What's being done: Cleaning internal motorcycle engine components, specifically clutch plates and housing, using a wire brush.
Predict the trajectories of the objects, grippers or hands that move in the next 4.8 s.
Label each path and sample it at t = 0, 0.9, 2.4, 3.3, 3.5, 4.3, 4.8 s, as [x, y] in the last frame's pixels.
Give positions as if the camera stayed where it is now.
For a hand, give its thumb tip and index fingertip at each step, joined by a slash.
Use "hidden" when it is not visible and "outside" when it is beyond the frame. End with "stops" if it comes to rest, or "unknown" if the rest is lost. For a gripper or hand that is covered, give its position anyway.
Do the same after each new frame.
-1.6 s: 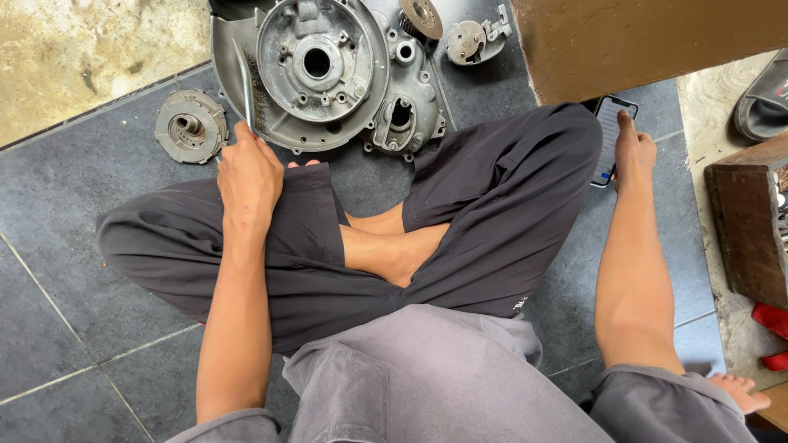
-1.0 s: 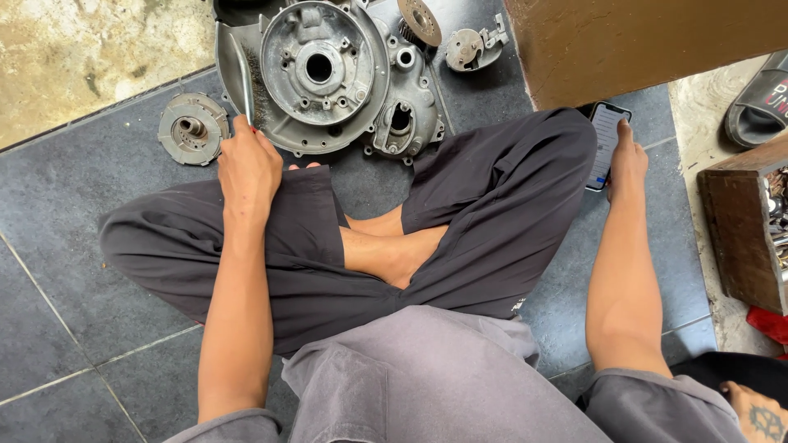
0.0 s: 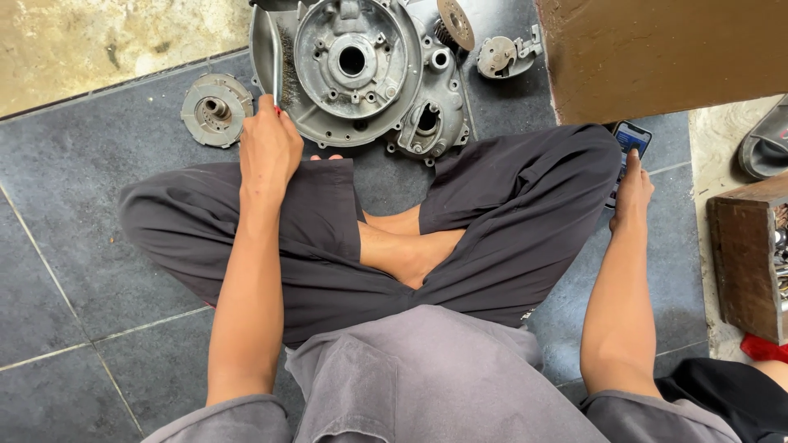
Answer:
wire brush with red handle: [277, 81] [277, 94] [271, 92] [276, 93] [272, 87] [281, 103] [275, 94]
left hand: [281, 118]/[276, 114] [281, 132]/[278, 126] [272, 127]/[266, 117] [277, 129]/[270, 120] [274, 126]/[269, 118] [287, 140]/[284, 140] [280, 133]/[277, 132]
right hand: [637, 153]/[620, 163] [637, 152]/[622, 164] [616, 165]/[616, 177] [645, 168]/[634, 176] [644, 195]/[648, 200] [640, 175]/[673, 174] [607, 152]/[659, 149]

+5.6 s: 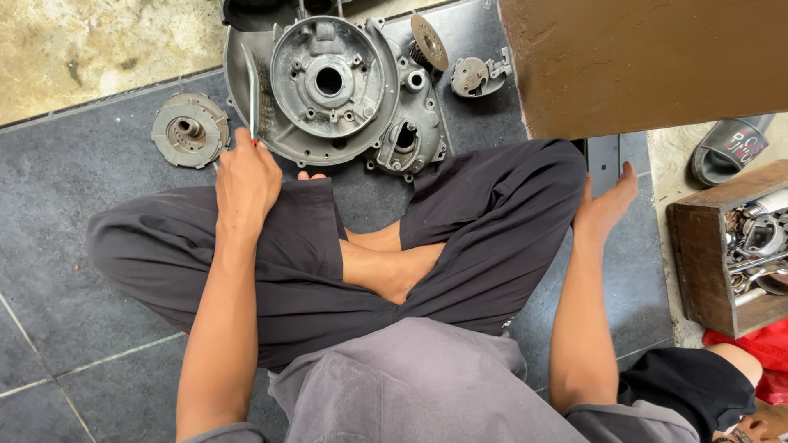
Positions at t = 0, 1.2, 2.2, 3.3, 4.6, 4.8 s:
right hand: [590, 175]/[631, 163] [603, 175]/[649, 163] [577, 157]/[623, 139] [581, 156]/[651, 138] [569, 186]/[590, 166] [571, 192]/[599, 172]

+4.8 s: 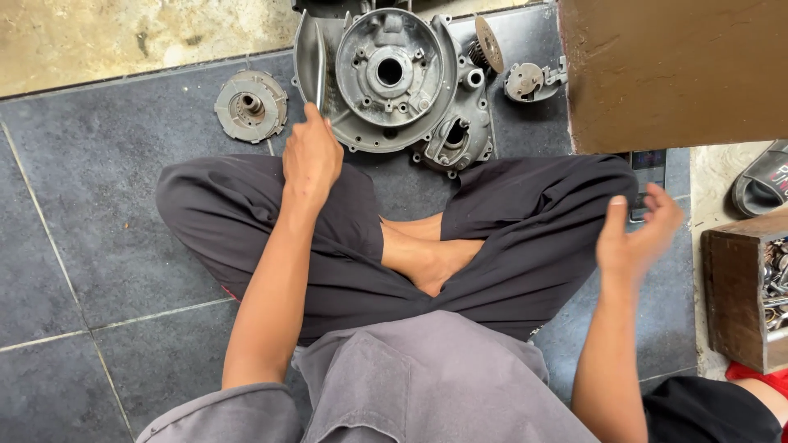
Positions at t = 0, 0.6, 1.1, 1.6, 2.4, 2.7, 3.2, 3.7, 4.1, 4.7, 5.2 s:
wire brush with red handle: [320, 90] [324, 107] [318, 95] [322, 95] [330, 106] [362, 120] [488, 185] [485, 159] [477, 171] [489, 150] [490, 152]
left hand: [324, 124]/[315, 124] [329, 141]/[320, 144] [323, 130]/[314, 134] [326, 129]/[318, 133] [339, 141]/[330, 143] [372, 173]/[358, 144] [467, 263]/[469, 217] [433, 179]/[433, 120] [430, 170]/[431, 138] [440, 168]/[438, 142] [442, 167]/[439, 144]
right hand: [618, 203]/[650, 186] [578, 195]/[615, 175] [584, 193]/[619, 176] [588, 193]/[624, 176] [586, 203]/[619, 185] [472, 209]/[485, 178] [475, 201]/[484, 183] [482, 177]/[498, 152] [476, 187]/[490, 156] [487, 171]/[503, 140] [488, 172]/[499, 139]

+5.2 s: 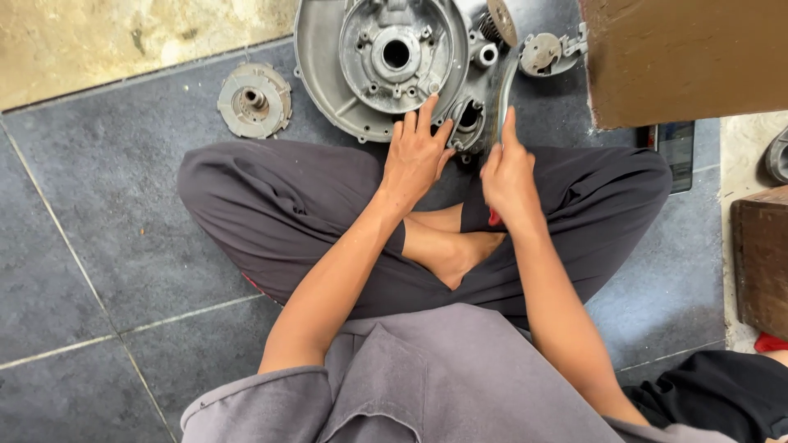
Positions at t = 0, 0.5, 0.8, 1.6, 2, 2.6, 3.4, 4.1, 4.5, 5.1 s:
wire brush with red handle: [501, 127] [496, 138] [501, 117] [501, 158] [488, 168] [497, 128] [487, 166] [494, 145] [499, 128] [490, 155]
left hand: [451, 146]/[447, 122] [447, 150]/[444, 125] [445, 146]/[445, 125] [449, 148]/[442, 127] [448, 149]/[441, 130] [446, 145]/[440, 123] [442, 145]/[436, 126] [468, 233]/[459, 226] [479, 269]/[482, 238] [476, 273]/[480, 245]
right hand: [500, 149]/[510, 113] [491, 168]/[503, 128] [498, 145]/[510, 106] [498, 171]/[515, 141] [483, 184]/[502, 152] [497, 147]/[507, 110] [487, 176]/[496, 142] [494, 164]/[504, 127] [499, 155]/[508, 119] [496, 171]/[501, 135]

